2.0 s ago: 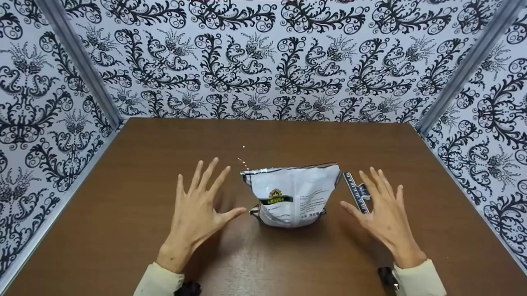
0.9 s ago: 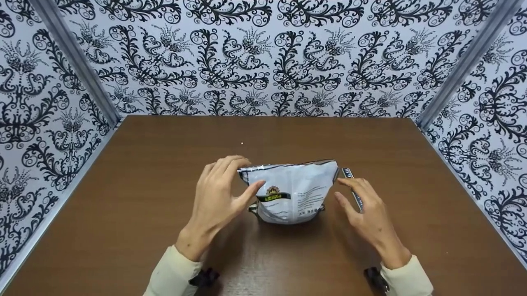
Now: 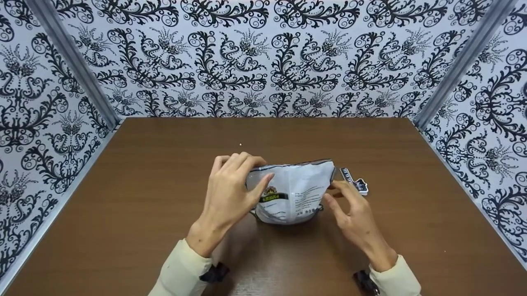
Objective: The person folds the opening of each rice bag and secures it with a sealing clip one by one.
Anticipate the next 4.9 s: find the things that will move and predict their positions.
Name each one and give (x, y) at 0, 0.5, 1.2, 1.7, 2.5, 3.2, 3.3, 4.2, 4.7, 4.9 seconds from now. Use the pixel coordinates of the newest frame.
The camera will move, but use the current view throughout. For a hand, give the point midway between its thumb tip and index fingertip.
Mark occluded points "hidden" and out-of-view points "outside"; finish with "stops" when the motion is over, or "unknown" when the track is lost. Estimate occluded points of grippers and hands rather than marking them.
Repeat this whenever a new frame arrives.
left hand: (271, 172) (283, 171) (304, 170) (313, 167) (315, 167) (314, 167) (313, 167) (311, 167) stops
right hand: (328, 193) (328, 191) (331, 184) (332, 174) (331, 177) (333, 183) (333, 183) (331, 184) (334, 171) (327, 174)

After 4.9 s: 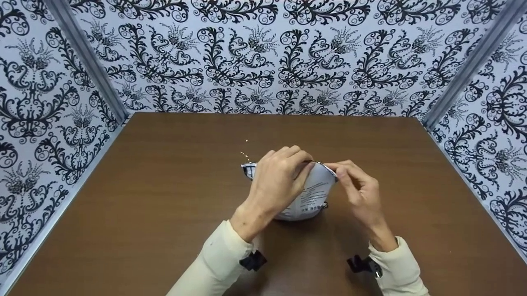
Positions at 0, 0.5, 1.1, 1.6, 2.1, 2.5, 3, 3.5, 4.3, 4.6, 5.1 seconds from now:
right hand: (334, 171) (326, 175) (325, 175) (325, 172) (323, 172) (323, 172) (322, 172) (325, 174) (327, 175) stops

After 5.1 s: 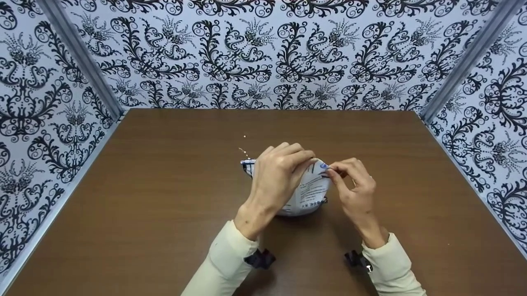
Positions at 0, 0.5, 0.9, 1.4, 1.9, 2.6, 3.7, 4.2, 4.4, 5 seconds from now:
right hand: (329, 172) (331, 174) (330, 175) (332, 176) (333, 178) (334, 179) (341, 175) (365, 167) (370, 170) (368, 178)

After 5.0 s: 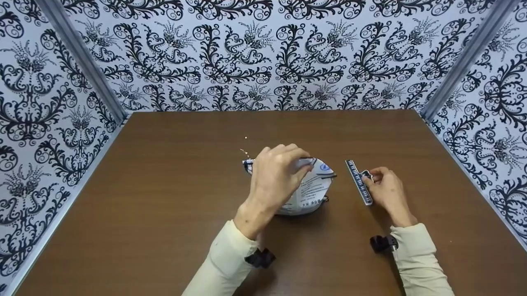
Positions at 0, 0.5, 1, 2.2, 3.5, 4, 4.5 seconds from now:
piano-key patterned sealing clip: (361, 182) (360, 182) (359, 186) (355, 173) (342, 173) (343, 176) (343, 181)
right hand: (369, 177) (368, 179) (363, 179) (362, 172) (352, 177) (354, 181) (354, 186)

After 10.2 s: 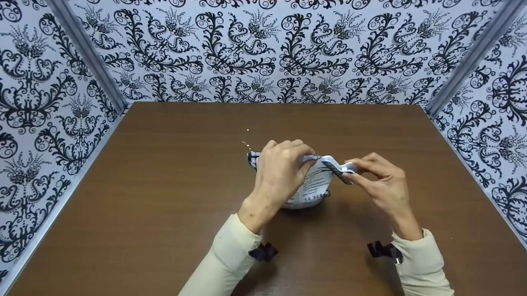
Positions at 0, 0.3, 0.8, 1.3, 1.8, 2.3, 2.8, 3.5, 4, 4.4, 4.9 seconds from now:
piano-key patterned sealing clip: (338, 169) (337, 169) (336, 168) (334, 167) (334, 167) (333, 166) (333, 165) (332, 165) (330, 164) stops
right hand: (349, 172) (349, 172) (348, 171) (346, 170) (345, 170) (345, 170) (344, 169) (343, 168) (342, 167) stops

